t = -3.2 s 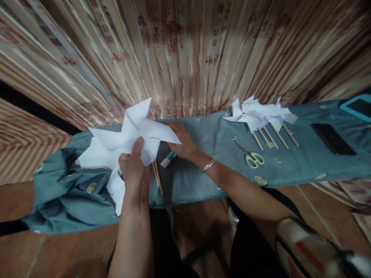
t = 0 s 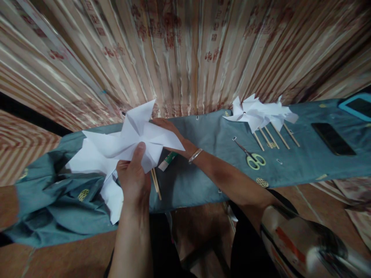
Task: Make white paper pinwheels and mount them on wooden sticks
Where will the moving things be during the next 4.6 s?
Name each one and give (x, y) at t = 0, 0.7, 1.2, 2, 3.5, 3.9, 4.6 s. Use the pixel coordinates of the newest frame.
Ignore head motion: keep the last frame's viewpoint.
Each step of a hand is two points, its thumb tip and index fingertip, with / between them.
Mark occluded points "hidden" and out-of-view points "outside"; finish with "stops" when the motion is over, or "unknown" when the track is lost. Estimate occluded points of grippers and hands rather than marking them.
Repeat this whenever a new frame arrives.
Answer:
white paper pinwheel: (142, 140) (171, 143) (183, 144) (189, 146) (194, 147) (193, 146) (202, 147)
left hand: (145, 142)/(141, 139) (174, 145)/(168, 141) (185, 147)/(182, 146) (191, 149)/(189, 149) (196, 150)/(194, 151) (195, 148)/(193, 148) (203, 151)/(201, 151)

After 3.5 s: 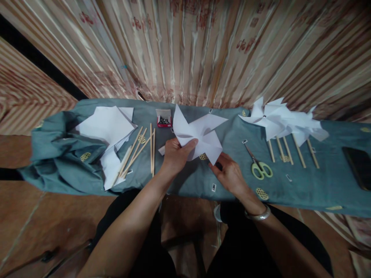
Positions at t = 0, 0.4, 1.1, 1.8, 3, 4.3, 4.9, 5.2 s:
white paper pinwheel: (198, 137) (197, 135) (207, 139) (212, 145) (210, 147) (207, 149) (206, 152) (207, 152)
small metal thumbtack: hidden hidden (225, 153) (216, 154) (216, 156) (215, 159) (214, 161) (215, 162)
left hand: (200, 140)/(198, 141) (199, 138)/(197, 138) (206, 143)/(204, 143) (215, 153)/(213, 154) (215, 156)/(213, 154) (214, 159)/(211, 157) (215, 161)/(212, 160) (218, 164)/(214, 160)
right hand: (212, 164)/(208, 163) (214, 162)/(212, 164) (227, 156)/(226, 157) (219, 157)/(217, 159) (219, 159)/(219, 160) (216, 161)/(217, 161) (215, 163)/(215, 163) (215, 164)/(215, 165)

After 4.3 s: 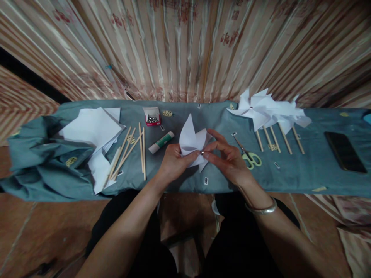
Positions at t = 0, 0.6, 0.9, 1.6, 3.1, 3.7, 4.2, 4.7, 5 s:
white paper pinwheel: (194, 144) (193, 146) (194, 147) (195, 146) (203, 146) stops

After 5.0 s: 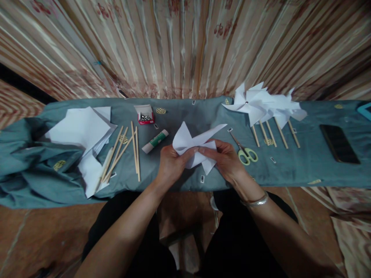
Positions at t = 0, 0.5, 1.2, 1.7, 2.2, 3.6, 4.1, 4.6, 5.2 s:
white paper pinwheel: (197, 144) (197, 146) (196, 145) (197, 146) (197, 146) (193, 146) (190, 148) (189, 146) (192, 143)
small metal thumbtack: (198, 148) (198, 149) (197, 148) (197, 149) (197, 149) (196, 151) (192, 153) hidden hidden
left hand: (198, 149)/(195, 150) (196, 149)/(192, 153) (197, 151)/(195, 149) (198, 151)/(195, 149) (198, 152)/(196, 147) (195, 152)/(193, 145) (193, 154)/(190, 149) (171, 142)/(175, 145) (140, 142)/(137, 142)
right hand: (199, 150)/(201, 147) (198, 150)/(198, 147) (198, 150)/(200, 149) (197, 150)/(199, 149) (198, 150)/(200, 149) (196, 151)/(200, 153) (192, 154)/(196, 157) (192, 149)/(195, 150) (194, 147)/(198, 148)

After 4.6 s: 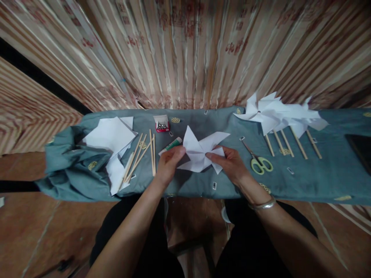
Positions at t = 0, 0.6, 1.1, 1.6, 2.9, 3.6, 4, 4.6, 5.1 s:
white paper pinwheel: (203, 152) (205, 150) (206, 150) (210, 165) (244, 177) (242, 179) (242, 179) (227, 162) (222, 161)
wooden stick: (155, 154) (154, 158) (151, 152) (182, 161) (217, 167) (215, 169) (214, 169) hidden hidden
left hand: (187, 149)/(190, 151) (157, 147)/(155, 147) (152, 145)/(153, 142) (191, 152)/(190, 150) (221, 166)/(222, 169) (221, 167)/(223, 168) (221, 168)/(222, 169) (217, 169)/(217, 173) (211, 167)/(211, 174)
right hand: (205, 155)/(208, 156) (208, 153)/(211, 155) (209, 153)/(212, 155) (214, 168)/(214, 168) (250, 173)/(240, 166) (245, 175)/(239, 168) (246, 177)/(238, 170) (230, 162)/(229, 164) (224, 160)/(226, 159)

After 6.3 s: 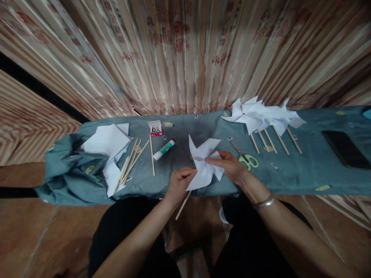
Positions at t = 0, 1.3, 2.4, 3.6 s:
white paper pinwheel: (205, 161) (198, 174) (202, 180) (203, 181)
wooden stick: (187, 198) (188, 215) (196, 220) (199, 221)
left hand: (202, 173)/(202, 175) (197, 187)/(198, 191) (201, 198)/(205, 204) (202, 199)/(205, 203)
right hand: (205, 161)/(204, 159) (198, 175)/(204, 171) (203, 182)/(209, 177) (203, 181)/(206, 179)

